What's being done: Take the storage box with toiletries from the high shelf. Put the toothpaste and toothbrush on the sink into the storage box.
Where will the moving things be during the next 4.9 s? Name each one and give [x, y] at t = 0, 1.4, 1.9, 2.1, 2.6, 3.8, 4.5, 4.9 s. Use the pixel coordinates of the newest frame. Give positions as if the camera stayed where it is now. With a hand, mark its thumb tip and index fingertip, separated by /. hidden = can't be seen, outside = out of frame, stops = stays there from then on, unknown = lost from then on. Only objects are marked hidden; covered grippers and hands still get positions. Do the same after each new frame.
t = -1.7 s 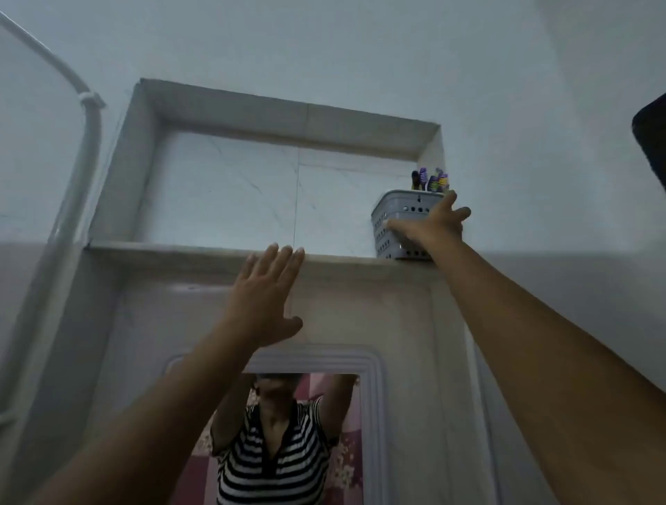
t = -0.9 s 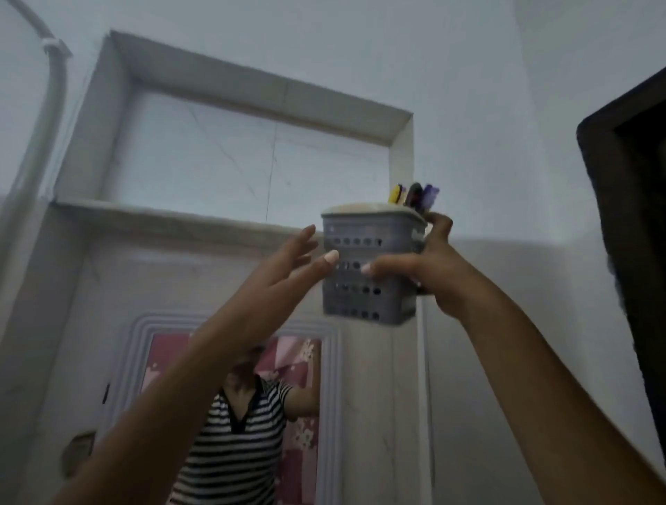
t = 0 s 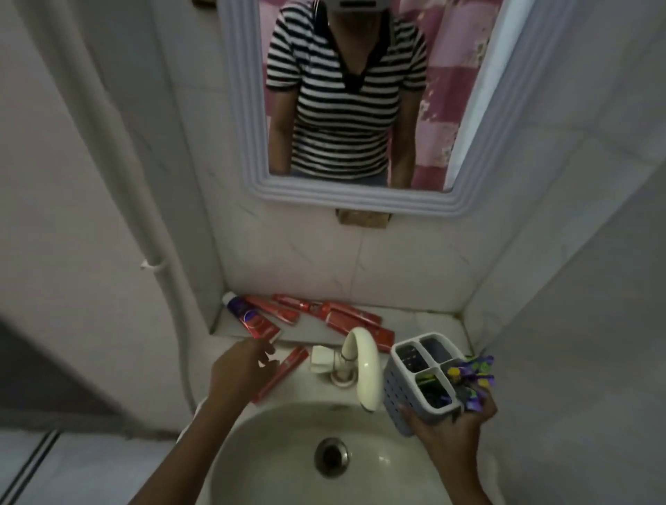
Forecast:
large red toothpaste tube: [360, 330] [384, 267] [428, 341] [423, 348] stops
purple and red tube with white cap: [250, 315] [250, 315] [250, 315] [250, 315] [254, 317] [396, 349] [399, 361] [397, 363]
slim red toothpaste tube: [273, 308] [273, 308] [273, 308] [273, 308] [273, 308] [273, 308] [352, 282] [421, 335]
left hand: [277, 360]/[274, 350] [392, 298]/[385, 268] [421, 344]/[420, 330] [402, 321]/[400, 306] [266, 328]/[247, 342] [385, 303]/[381, 304] [351, 290]/[352, 281] [417, 344]/[418, 332]
right hand: [398, 418]/[450, 377] [394, 403]/[424, 381] [394, 408]/[430, 383] [392, 411]/[431, 383] [392, 416]/[425, 376] [394, 410]/[428, 381] [391, 411]/[432, 373] [394, 411]/[430, 375]

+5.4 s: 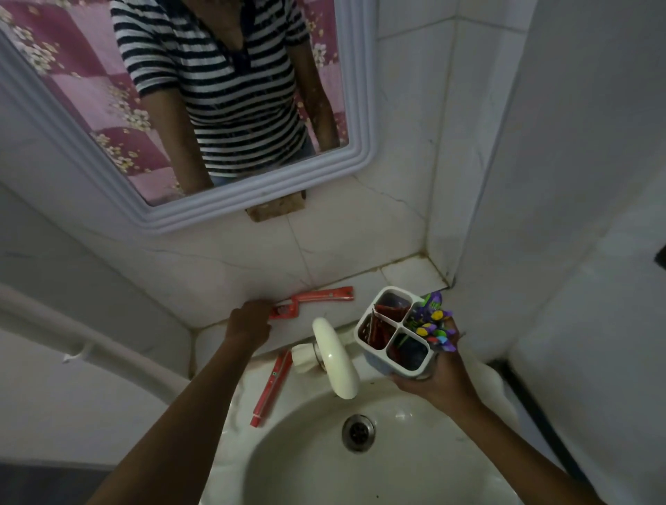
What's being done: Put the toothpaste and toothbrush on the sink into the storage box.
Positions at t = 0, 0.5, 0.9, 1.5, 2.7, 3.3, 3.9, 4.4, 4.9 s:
gray perforated storage box with toothbrushes: [399, 334] [396, 336] [397, 337] [399, 336] [395, 337] [396, 338] [389, 337] stops
purple and red tube with white cap: [374, 330] [373, 331] [375, 332] [374, 335] [377, 334] [377, 334] [371, 337] [367, 341] [364, 342]
crumpled red toothpaste tube: [282, 310] [333, 268] [387, 296] [381, 300] [395, 300] [389, 280] [395, 288] [371, 284] [392, 301]
long red toothpaste tube: [272, 387] [272, 387] [272, 387] [272, 390] [403, 359] [402, 359] [398, 355] stops
left hand: [266, 326]/[270, 306] [339, 278]/[327, 264] [375, 295]/[367, 274] [278, 383]/[272, 371] [382, 306]/[388, 294] [384, 271]/[380, 274] [387, 278]/[388, 277] [354, 280]/[360, 280] [385, 288]/[386, 287]
right hand: [386, 378]/[415, 321] [387, 380]/[418, 319] [390, 382]/[417, 323] [388, 380]/[414, 321] [389, 378]/[410, 330] [389, 377]/[412, 324] [386, 380]/[407, 323] [387, 383]/[401, 333] [386, 386]/[403, 333]

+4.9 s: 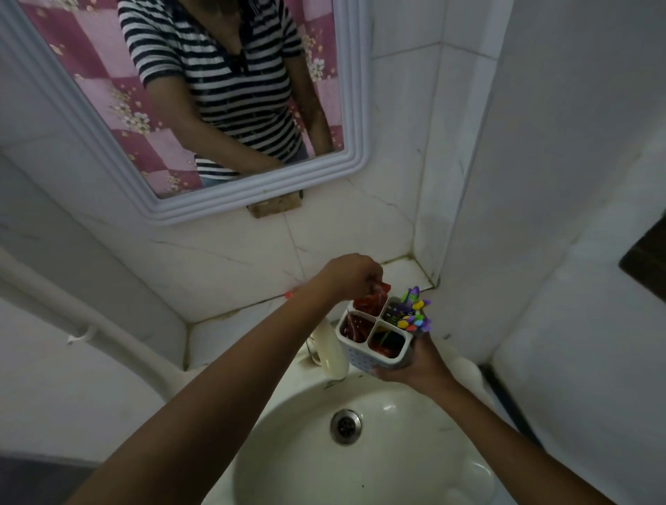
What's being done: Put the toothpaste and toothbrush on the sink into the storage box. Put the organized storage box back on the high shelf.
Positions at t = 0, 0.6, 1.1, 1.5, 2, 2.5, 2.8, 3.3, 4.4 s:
gray perforated storage box with toothbrushes: [375, 333] [375, 331] [376, 331] [374, 330] [380, 344] [393, 350] [406, 351] [427, 227] hidden
large red toothpaste tube: [368, 304] [367, 301] [367, 302] [366, 301] [374, 299] [383, 296] [389, 294] [418, 130] hidden
purple and red tube with white cap: [354, 327] [353, 326] [355, 329] [352, 328] hidden hidden hidden [385, 164] hidden
crumpled red toothpaste tube: [380, 291] [384, 288] [385, 290] [383, 288] [381, 283] [392, 284] [410, 281] [458, 109] hidden
slim red toothpaste tube: [289, 295] [289, 295] [319, 283] [318, 264] [424, 364] outside outside hidden hidden
left hand: [374, 283]/[375, 282] [326, 278]/[330, 275] [306, 305]/[308, 287] [308, 286]/[301, 272] [395, 334]/[380, 320] [390, 317]/[394, 313] [391, 341]/[402, 337] [406, 240]/[367, 143] unknown
right hand: [373, 375]/[390, 327] [378, 376]/[386, 330] [374, 372]/[386, 328] [374, 373]/[386, 325] [376, 377]/[388, 326] [386, 377]/[400, 326] [395, 373]/[416, 320] [415, 240]/[463, 180] unknown

